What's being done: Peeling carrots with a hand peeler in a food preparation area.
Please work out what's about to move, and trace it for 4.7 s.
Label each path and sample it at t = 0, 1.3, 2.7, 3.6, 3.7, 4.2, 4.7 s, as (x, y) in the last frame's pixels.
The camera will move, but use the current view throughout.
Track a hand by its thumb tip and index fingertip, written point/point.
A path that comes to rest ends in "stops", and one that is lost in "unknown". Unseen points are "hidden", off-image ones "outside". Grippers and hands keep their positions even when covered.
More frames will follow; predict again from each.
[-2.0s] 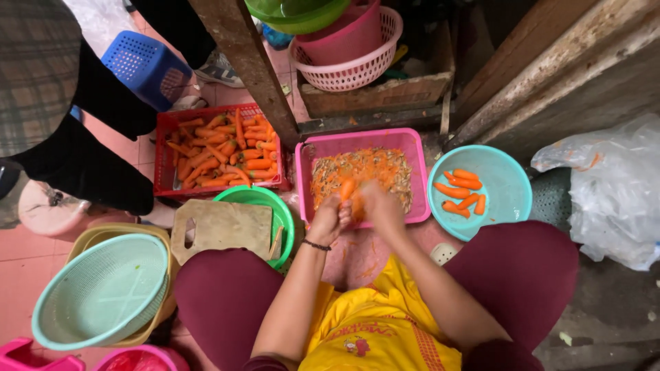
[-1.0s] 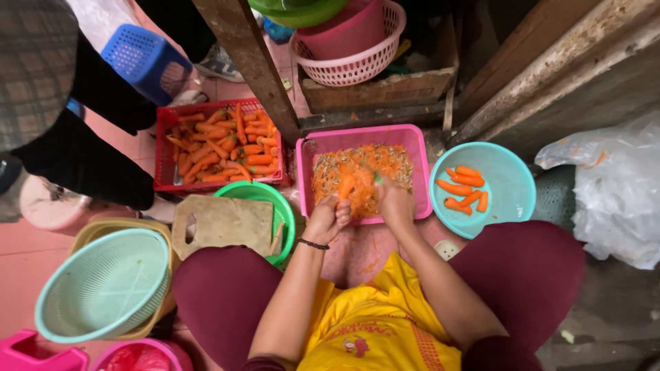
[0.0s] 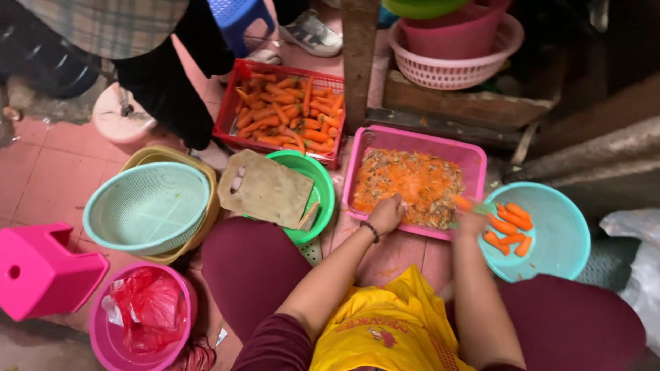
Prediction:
green-handled peeler: (483, 208) (377, 154) (418, 174) (409, 180) (408, 176) (407, 179) (423, 173)
small carrot: (464, 203) (526, 233) stops
slender carrot: hidden (353, 140) (398, 173) (394, 176) (395, 177) (391, 178) (399, 180)
left hand: (404, 206)/(400, 207) (350, 147)/(346, 150) (395, 180)/(400, 174) (393, 179)/(396, 177) (393, 177)/(397, 174) (389, 184)/(392, 182) (385, 183)/(392, 182)
right hand: (474, 203)/(468, 203) (380, 164)/(380, 164) (421, 185)/(427, 184) (415, 186)/(420, 185) (409, 188)/(414, 187) (412, 188)/(418, 182) (417, 185)/(424, 185)

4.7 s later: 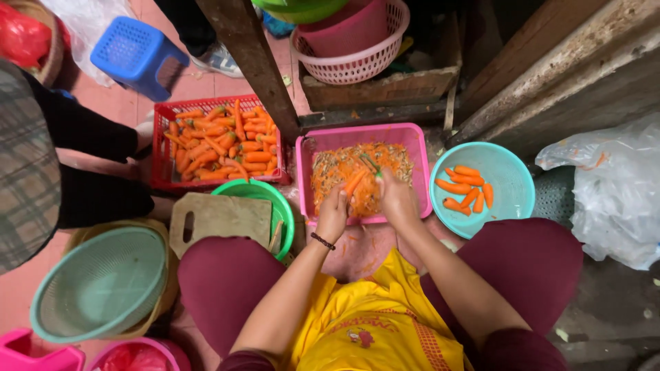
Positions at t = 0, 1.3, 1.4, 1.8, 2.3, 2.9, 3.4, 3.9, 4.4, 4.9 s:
green-handled peeler: (374, 170) (366, 177) (352, 185) (370, 173) (359, 187) (360, 182) (365, 174) (373, 170) (364, 176) (361, 179)
slender carrot: (354, 183) (346, 185) (345, 190) (353, 186) (350, 192) (349, 192) (347, 184) (352, 188) (350, 185) (352, 207)
right hand: (372, 184)/(379, 181) (369, 188)/(375, 185) (362, 195)/(367, 192) (372, 188)/(378, 185) (366, 197)/(371, 193) (366, 192)/(371, 186) (373, 188)/(378, 182) (375, 183)/(379, 176) (369, 188)/(372, 180) (357, 202)/(360, 182)

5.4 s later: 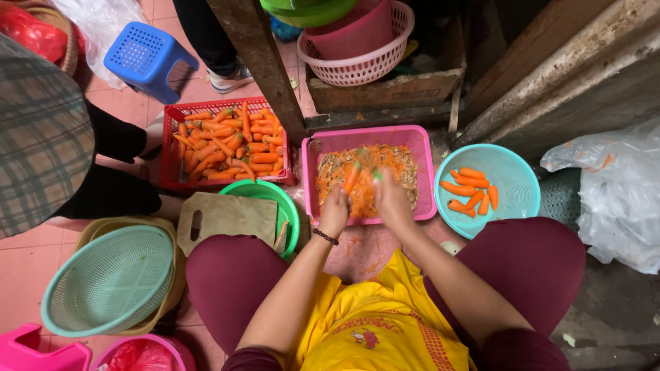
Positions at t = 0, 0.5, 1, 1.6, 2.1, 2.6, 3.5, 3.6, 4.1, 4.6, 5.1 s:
green-handled peeler: (374, 172) (355, 186) (378, 160) (380, 166) (368, 169) (367, 171) (379, 159) (372, 168) (362, 176) (383, 157) (355, 181)
slender carrot: (352, 178) (352, 182) (358, 182) (361, 196) (352, 181) (349, 180) (357, 175) (349, 176) (357, 172) stops
left hand: (344, 189)/(350, 192) (342, 190)/(350, 193) (343, 193)/(350, 190) (354, 197)/(361, 194) (347, 194)/(351, 184) (345, 194)/(353, 185) (346, 193)/(352, 179) (346, 191)/(353, 182) (348, 190)/(356, 186) (346, 192)/(355, 186) (344, 189)/(350, 179)
right hand: (369, 183)/(374, 171) (366, 194)/(368, 193) (381, 176)/(382, 171) (369, 174)/(374, 176) (372, 184)/(376, 181) (374, 181)/(378, 177) (380, 173)/(384, 169) (377, 178)/(381, 172) (371, 187)/(371, 177) (386, 172)/(386, 166) (370, 187)/(369, 182)

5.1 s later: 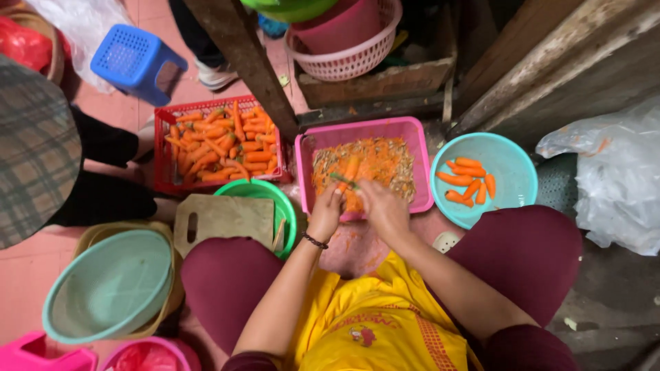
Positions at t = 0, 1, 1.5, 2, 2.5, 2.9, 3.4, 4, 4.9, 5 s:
green-handled peeler: (349, 182) (372, 166) (355, 183) (371, 164) (361, 179) (347, 186) (374, 164) (358, 182) (376, 162) (362, 181)
slender carrot: (350, 173) (351, 184) (345, 176) (354, 179) (344, 177) (348, 173) (361, 192) (347, 178) (353, 182) (345, 181)
left hand: (339, 191)/(344, 181) (343, 202)/(347, 189) (343, 197)/(349, 189) (346, 194)/(352, 183) (339, 193)/(349, 183) (338, 191)/(345, 180) (356, 203)/(363, 201) (341, 197)/(346, 185) stops
right hand: (364, 188)/(363, 183) (373, 181)/(380, 179) (366, 192)/(367, 186) (376, 179)/(377, 178) (371, 187)/(371, 176) (359, 193)/(359, 183) (366, 172)/(370, 174) (365, 192)/(368, 188) (382, 174)/(381, 167) (367, 189)/(370, 186)

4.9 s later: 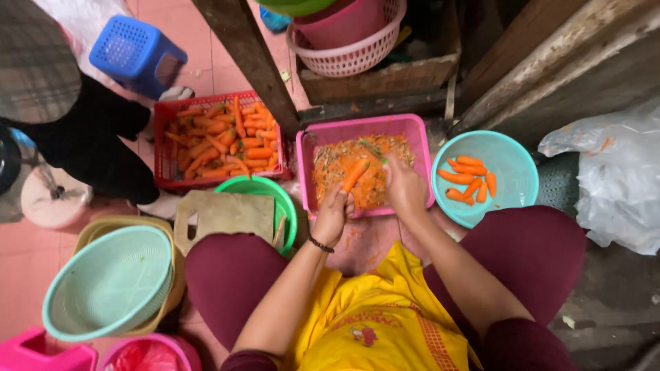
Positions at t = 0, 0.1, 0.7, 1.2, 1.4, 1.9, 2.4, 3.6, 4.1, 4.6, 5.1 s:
green-handled peeler: (378, 156) (365, 174) (384, 160) (371, 168) (365, 161) (357, 177) (377, 160) (358, 173) (393, 150) (383, 161) (372, 166)
slender carrot: (355, 175) (347, 174) (351, 179) (347, 174) (349, 176) (347, 171) (352, 176) (351, 170) (368, 181) (370, 183) (354, 176)
left hand: (344, 192)/(352, 181) (341, 191)/(348, 183) (340, 192)/(347, 182) (350, 189)/(351, 179) (345, 189)/(349, 177) (344, 190)/(343, 180) (343, 188)/(353, 201) (339, 179)/(342, 189) (351, 182)/(347, 180) (369, 188)/(366, 174) (353, 185)/(350, 179)
right hand: (384, 168)/(384, 161) (369, 183)/(372, 180) (381, 167)/(383, 162) (370, 177)/(370, 171) (375, 175)/(378, 177) (368, 184)/(372, 185) (380, 173)/(381, 168) (369, 182)/(367, 172) (375, 163)/(380, 161) (370, 170)/(375, 171) (376, 175)/(376, 170)

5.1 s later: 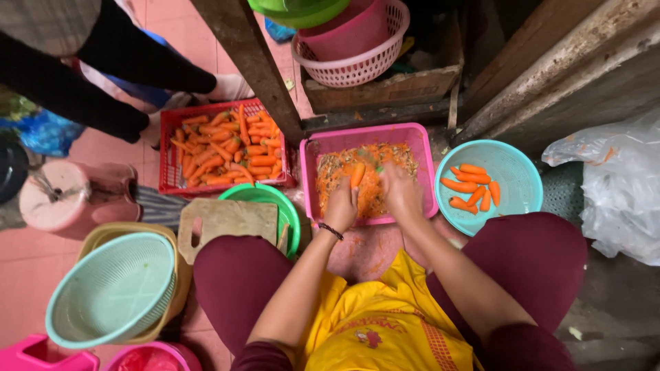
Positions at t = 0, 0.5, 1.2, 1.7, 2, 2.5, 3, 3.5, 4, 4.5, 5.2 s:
green-handled peeler: (375, 166) (386, 162) (372, 178) (364, 170) (362, 173) (360, 157) (386, 160) (383, 168) (347, 187) (362, 162) (352, 170)
slender carrot: (357, 176) (358, 178) (445, 172) stops
thick carrot: hidden hidden hidden hidden hidden (300, 153) (363, 185) (357, 192) (333, 178) (352, 187) (335, 178)
left hand: (356, 185)/(353, 180) (357, 183)/(359, 191) (364, 189)/(364, 191) (267, 152)/(269, 156) (273, 152)/(273, 148) (303, 143)/(307, 144) (372, 182)/(361, 172) (369, 194)/(359, 182) (322, 166)/(331, 162) (342, 174)/(347, 171) (325, 167)/(332, 163)
right hand: (379, 175)/(379, 170) (381, 174)/(389, 164) (361, 191)/(370, 175) (366, 186)/(370, 176) (365, 184)/(367, 175) (365, 168)/(365, 169) (378, 163)/(382, 175) (369, 173)/(372, 180) (353, 199)/(355, 197) (367, 173)/(372, 174) (360, 183)/(366, 186)

